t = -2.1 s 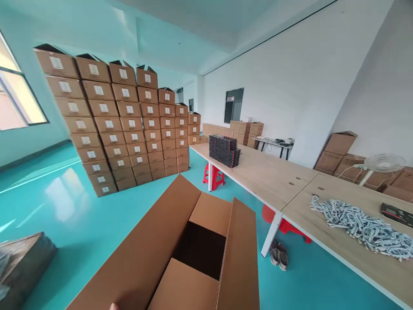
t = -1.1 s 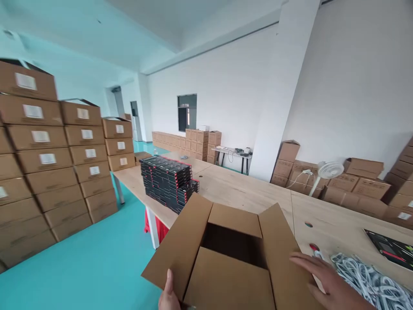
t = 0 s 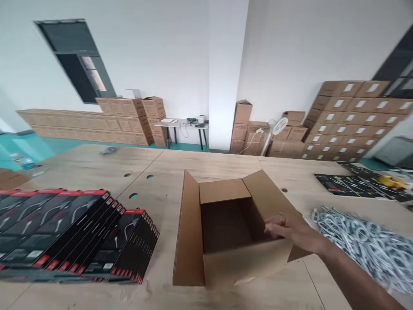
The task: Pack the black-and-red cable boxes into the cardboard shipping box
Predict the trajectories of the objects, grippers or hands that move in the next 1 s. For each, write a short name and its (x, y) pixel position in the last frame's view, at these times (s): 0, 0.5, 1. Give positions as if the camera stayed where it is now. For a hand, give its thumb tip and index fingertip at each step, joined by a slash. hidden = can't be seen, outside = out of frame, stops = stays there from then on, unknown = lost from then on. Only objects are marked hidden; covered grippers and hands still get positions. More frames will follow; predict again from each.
open cardboard shipping box: (231, 228) (229, 231) (246, 243)
left hand: (190, 280)/(197, 273) (204, 283)/(212, 241) unknown
right hand: (267, 224)/(271, 237) (263, 304)/(263, 263) (307, 305)/(296, 277)

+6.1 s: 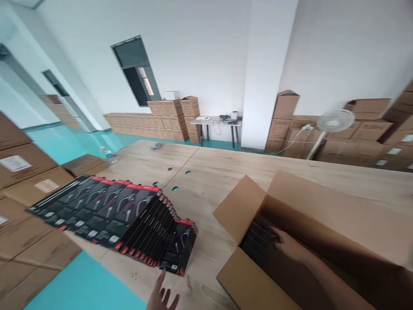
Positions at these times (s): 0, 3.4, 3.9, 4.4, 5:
bunch of black-and-red cable boxes: (258, 241) (246, 235) stops
black-and-red cable box: hidden hidden (310, 214) (288, 206) (286, 202)
right hand: (273, 245)/(261, 234) (283, 227)/(276, 220) (293, 220)/(285, 209) (286, 211)/(285, 204) (284, 207)/(284, 202)

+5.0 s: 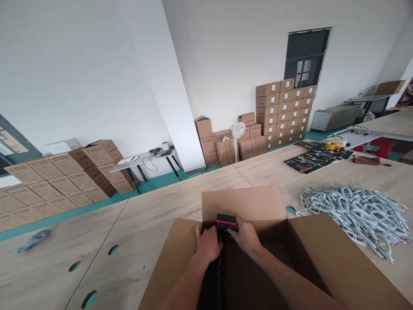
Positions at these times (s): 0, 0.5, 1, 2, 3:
black-and-red cable box: (226, 227) (216, 234) (205, 244) stops
left hand: (219, 241)/(217, 233) (203, 265)/(198, 245) outside/(192, 274) outside outside
right hand: (231, 229)/(230, 223) (223, 249)/(219, 236) unknown

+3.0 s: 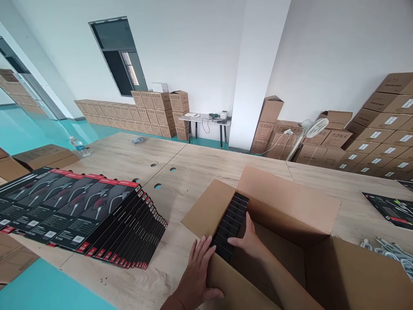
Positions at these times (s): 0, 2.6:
bunch of black-and-red cable boxes: (106, 215) (272, 229)
left hand: (223, 298)/(215, 246) (257, 221)/(262, 213)
right hand: (228, 236)/(244, 209) (269, 244)/(270, 221)

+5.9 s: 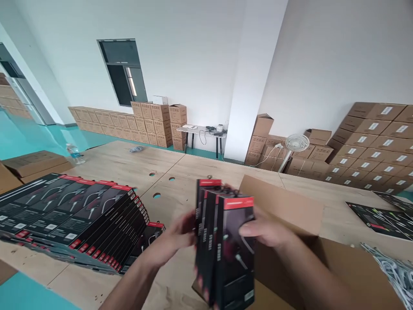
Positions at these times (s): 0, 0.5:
bunch of black-and-red cable boxes: (226, 245) (282, 251)
left hand: (200, 241)/(209, 209) (256, 237)/(262, 232)
right hand: (241, 232)/(220, 207) (297, 254)/(280, 214)

